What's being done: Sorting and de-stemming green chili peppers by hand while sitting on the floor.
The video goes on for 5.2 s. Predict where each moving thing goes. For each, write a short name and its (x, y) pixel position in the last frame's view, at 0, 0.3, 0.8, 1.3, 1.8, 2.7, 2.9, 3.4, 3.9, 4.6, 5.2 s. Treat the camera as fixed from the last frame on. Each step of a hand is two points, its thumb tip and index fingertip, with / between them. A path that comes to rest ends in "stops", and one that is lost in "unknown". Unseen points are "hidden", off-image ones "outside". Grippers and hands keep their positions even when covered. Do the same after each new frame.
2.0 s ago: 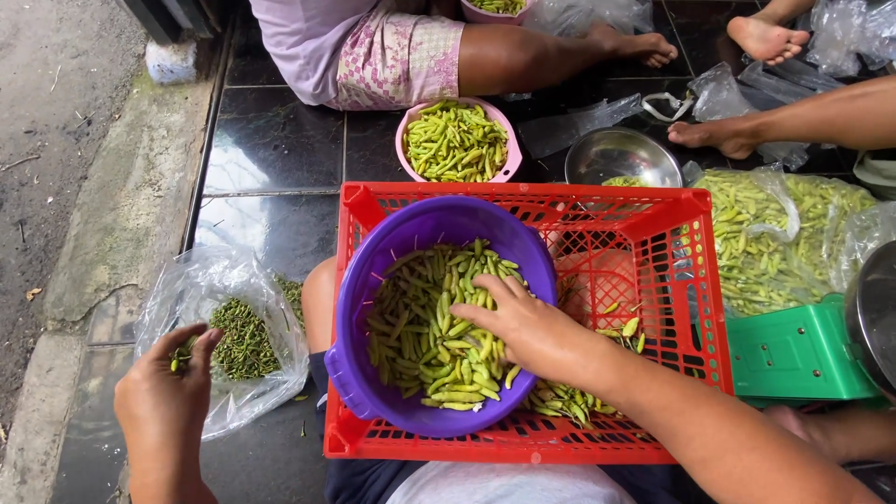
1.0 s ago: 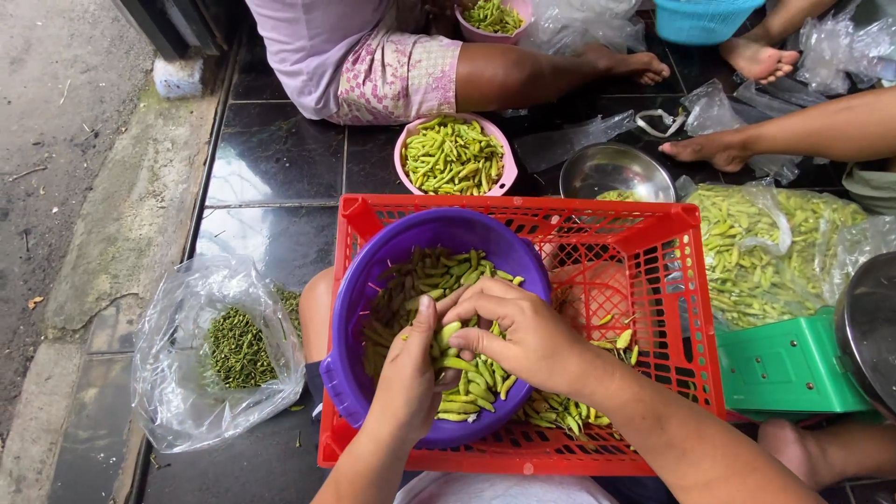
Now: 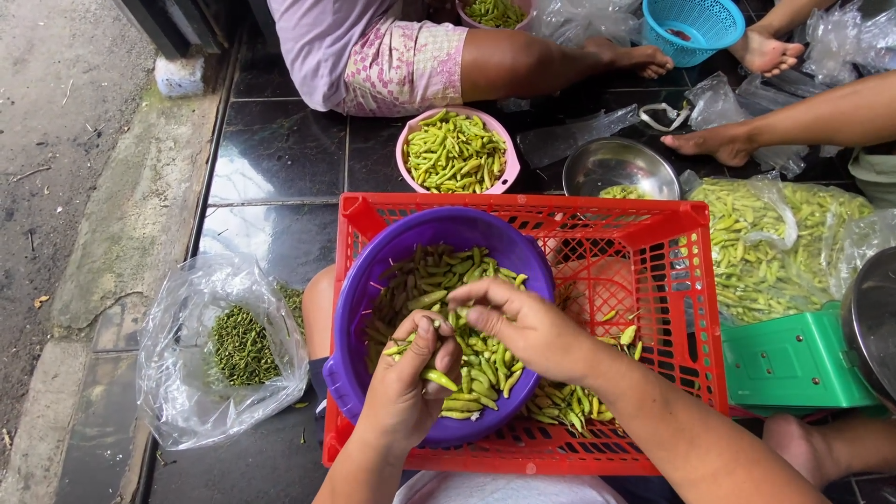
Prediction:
handful of green chili peppers: (423, 358) (429, 364) (421, 353) (401, 391) (171, 377) (449, 376) (452, 383) (448, 380) (427, 388) (422, 402) (430, 387)
left hand: (428, 319)/(448, 335) (444, 325)/(460, 334) (457, 327)/(469, 329) (439, 364)/(448, 361) (197, 340)/(195, 335) (491, 372)/(494, 359) (426, 327)/(486, 367) (443, 331)/(480, 354) (458, 351)/(469, 379) (462, 363)/(466, 393) (459, 348)/(465, 372)
right hand: (468, 314)/(448, 300) (456, 334)/(442, 333) (473, 307)/(473, 305) (473, 319)/(470, 328) (458, 328)/(458, 327) (481, 355)/(443, 348) (465, 357)/(448, 346) (463, 351)/(460, 339) (472, 332)/(464, 329) (473, 336)/(468, 337) (478, 311)/(463, 304)

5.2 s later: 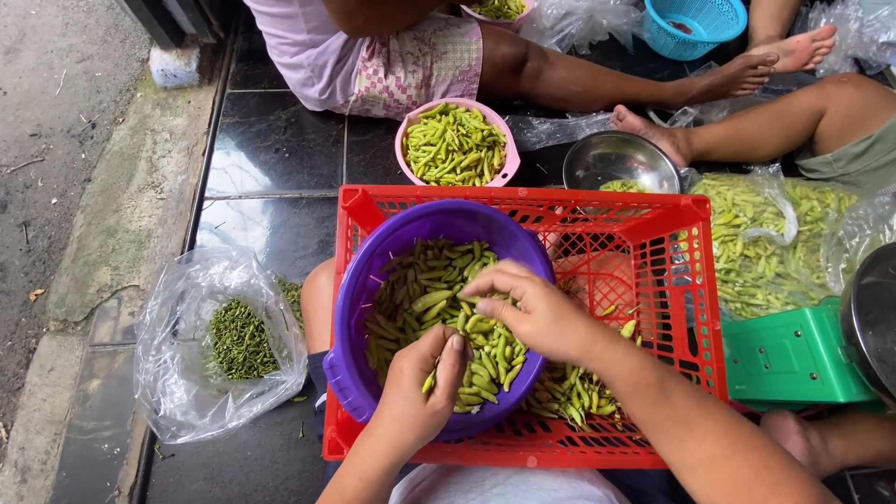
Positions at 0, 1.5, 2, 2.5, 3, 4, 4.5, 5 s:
handful of green chili peppers: (430, 379) (423, 354) (412, 347) (417, 350) (440, 361) (412, 386) (341, 348) (340, 355)
left hand: (459, 341)/(465, 365) (420, 319)/(440, 328) (403, 315)/(422, 326) (405, 318)/(427, 309) (442, 330)/(452, 322) (437, 357)/(444, 369) (344, 327)/(344, 325) (210, 325)/(204, 342)
right hand: (478, 304)/(463, 297) (479, 298)/(468, 284) (473, 390)/(463, 389) (457, 328)/(459, 321) (467, 317)/(471, 307) (472, 347)/(472, 345) (463, 367)/(453, 365) (462, 330)/(462, 329)

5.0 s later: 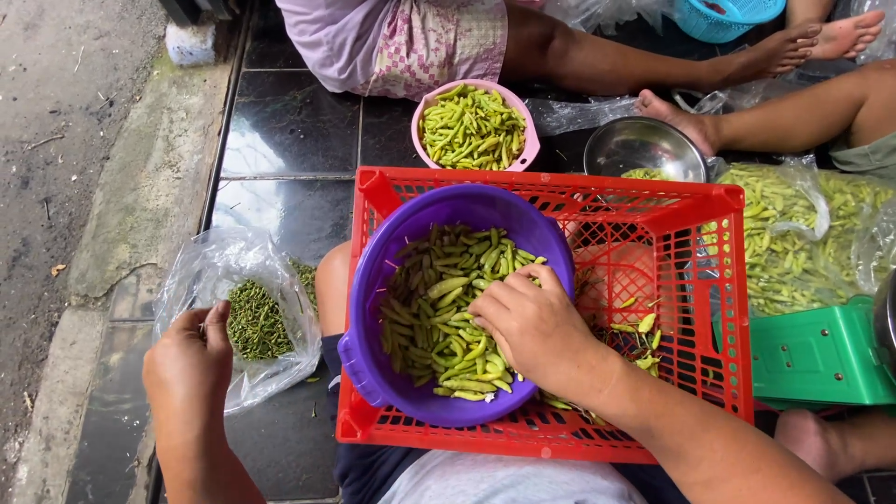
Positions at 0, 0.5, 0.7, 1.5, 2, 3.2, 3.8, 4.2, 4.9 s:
handful of green chili peppers: (354, 338) (353, 344) (417, 341) (467, 366) hidden hidden (360, 335) hidden hidden
left hand: (225, 303)/(219, 320) (337, 298)/(373, 287) (394, 296)/(432, 272) (460, 321)/(486, 316) (194, 316)/(216, 359) (236, 303)/(232, 303) (377, 313)/(385, 328) (453, 320)/(454, 336) (255, 368)/(253, 357)
right hand: (476, 317)/(477, 316) (471, 308)/(469, 288) (469, 319)/(472, 303) (478, 358)/(478, 343) (494, 323)/(491, 312) (487, 310)/(472, 300) (452, 356)/(455, 318) (469, 337)/(468, 326) (473, 305)/(467, 279)

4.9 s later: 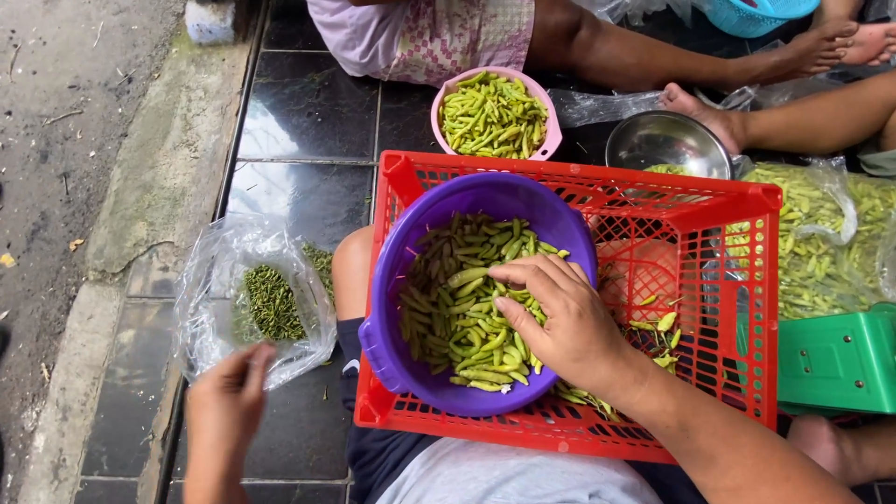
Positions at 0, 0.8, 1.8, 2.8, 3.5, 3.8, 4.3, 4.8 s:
handful of green chili peppers: hidden hidden hidden hidden (487, 346) (473, 338) (468, 338) (464, 339)
left hand: (272, 355)/(270, 344) (318, 386)/(319, 390) (492, 326)/(490, 339) (387, 296)/(430, 287) (455, 277)/(525, 298) (503, 315)/(509, 312) (489, 314)/(498, 332) (448, 287)/(481, 276)
right hand: (498, 302)/(493, 275) (491, 316)/(488, 308) (508, 326)/(497, 314) (516, 294)/(512, 277) (502, 339)/(498, 331) (525, 305)/(526, 302) (518, 311)/(512, 309) (492, 325)/(492, 311)

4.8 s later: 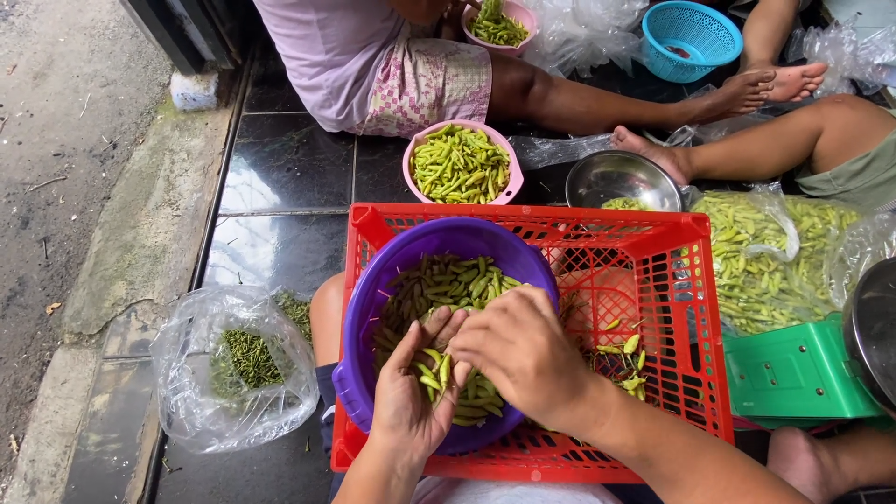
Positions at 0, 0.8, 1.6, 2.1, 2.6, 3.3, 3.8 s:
handful of green chili peppers: (434, 372) (490, 398) (447, 384) (421, 376) (443, 375) (441, 367) hidden
left hand: (416, 324)/(448, 311) (492, 367)/(502, 417) (459, 362)/(458, 358) (413, 337)/(426, 340) (422, 335)/(455, 319) (431, 351)/(443, 342) (448, 370)/(453, 365)
right hand: (454, 355)/(453, 342) (500, 372)/(501, 367) (472, 342)/(469, 334) (487, 312)/(478, 283) (442, 394)/(436, 360) (463, 373)/(451, 351) (468, 368)/(454, 347)

